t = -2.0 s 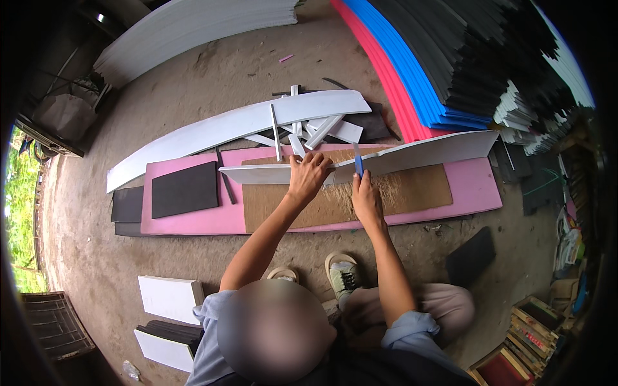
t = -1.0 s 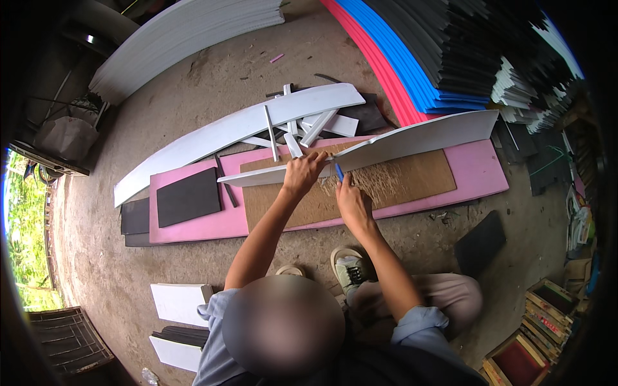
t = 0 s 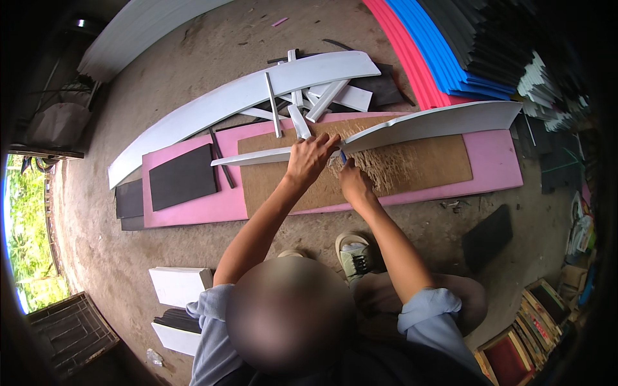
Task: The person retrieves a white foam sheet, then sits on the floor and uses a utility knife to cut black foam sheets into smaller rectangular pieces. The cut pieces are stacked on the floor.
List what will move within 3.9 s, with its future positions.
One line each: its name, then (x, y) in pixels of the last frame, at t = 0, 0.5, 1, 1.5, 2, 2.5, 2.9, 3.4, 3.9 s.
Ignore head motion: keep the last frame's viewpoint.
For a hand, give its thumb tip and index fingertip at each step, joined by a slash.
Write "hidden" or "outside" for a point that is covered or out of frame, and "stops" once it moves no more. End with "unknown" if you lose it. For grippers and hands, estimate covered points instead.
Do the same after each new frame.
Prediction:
blue utility knife: (344, 157) (363, 185) (331, 189) (273, 151) (267, 157) (294, 149) (292, 147) (303, 152) (303, 152)
short white foam rectangle: (268, 156) (255, 150) (231, 62) (268, 132) (274, 150) (291, 154) (291, 154) (281, 163) (292, 158)
black foam rectangle: (182, 178) (182, 178) (182, 178) (182, 178) (183, 176) (236, 156) (247, 160) (238, 170) (256, 169)
left hand: (333, 148)/(334, 139) (313, 123)/(311, 112) (197, 139)/(202, 127) (231, 190)/(230, 192) (211, 173)/(215, 188) (239, 198)/(227, 185) (247, 207)/(233, 192) (237, 215)/(224, 201) (253, 213)/(236, 196)
right hand: (344, 172)/(350, 168) (358, 183)/(367, 178) (309, 127)/(305, 125) (290, 149)/(298, 140) (298, 160)/(303, 152) (315, 151)/(325, 145) (317, 150)/(326, 139) (289, 166)/(290, 161) (295, 162)/(295, 158)

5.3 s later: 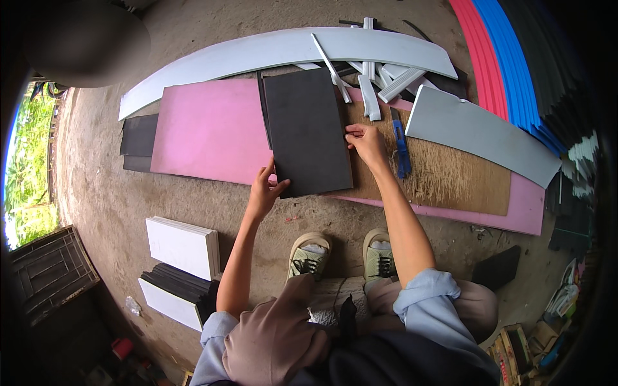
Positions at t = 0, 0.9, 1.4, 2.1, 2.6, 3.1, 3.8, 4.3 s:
left hand: (288, 180)/(274, 155) (336, 188)/(326, 137) (277, 151)/(270, 141) (274, 151)/(268, 142) (274, 150)/(267, 142) (330, 198)/(329, 148) (284, 172)/(270, 148) (285, 173)/(271, 149)
right hand: (346, 137)/(346, 129) (391, 141)/(407, 133) (345, 129)/(347, 125) (345, 129)/(346, 126) unknown

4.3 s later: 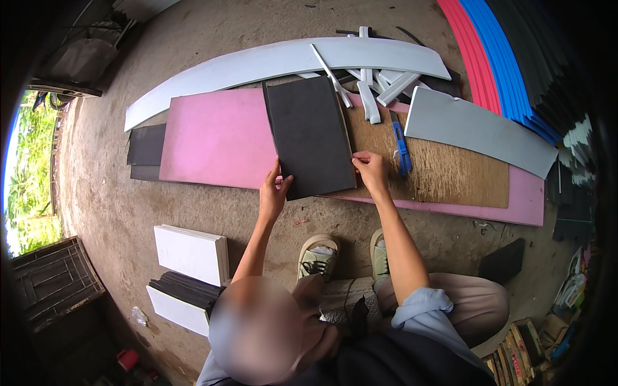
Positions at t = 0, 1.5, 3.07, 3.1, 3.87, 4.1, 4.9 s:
blue utility knife: (401, 147) (399, 140) (322, 75) (321, 73) (359, 183) (360, 200) (323, 76)
left hand: (291, 178)/(278, 156) (338, 191)/(326, 146) (337, 166)/(319, 109) (337, 166)/(319, 110) (333, 156)/(315, 100) (334, 159)/(317, 103) (342, 158)/(317, 107)
right hand: (353, 158)/(353, 155) (390, 150)/(398, 141) (332, 93)/(339, 92) (330, 92)/(337, 91) (360, 192)/(364, 188) (360, 206)/(364, 201) (331, 93)/(338, 94)

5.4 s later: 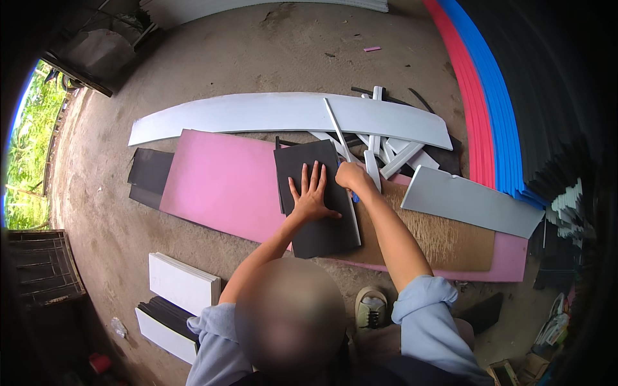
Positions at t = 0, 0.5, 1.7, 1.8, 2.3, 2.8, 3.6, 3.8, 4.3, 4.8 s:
blue utility knife: (351, 191) (359, 254) (346, 170) (353, 165) (438, 168) (393, 192) (383, 195) (382, 193) (376, 188) (369, 189)
short white foam rectangle: (354, 214) (354, 214) (305, 192) (303, 189) (342, 257) (338, 245) (337, 246) (339, 247) (339, 254) (336, 265)
black foam rectangle: (316, 199) (316, 199) (235, 204) stops
left hand: (338, 219)/(322, 166) (336, 214)/(317, 162) (261, 181)/(234, 164) (251, 170)/(222, 153) (327, 193)/(314, 167) (328, 193)/(339, 167) (353, 174)/(351, 161) (355, 174)/(353, 160) (355, 187)/(354, 168) (368, 194)/(358, 169)
right hand: (342, 176)/(344, 180) (359, 262)/(362, 260) (327, 180)/(340, 171) (333, 177)/(346, 167) (417, 186)/(428, 160) (385, 204)/(386, 184) (383, 207)/(385, 212) (383, 207)/(386, 212) (376, 201)/(380, 211) (365, 208)/(370, 205)

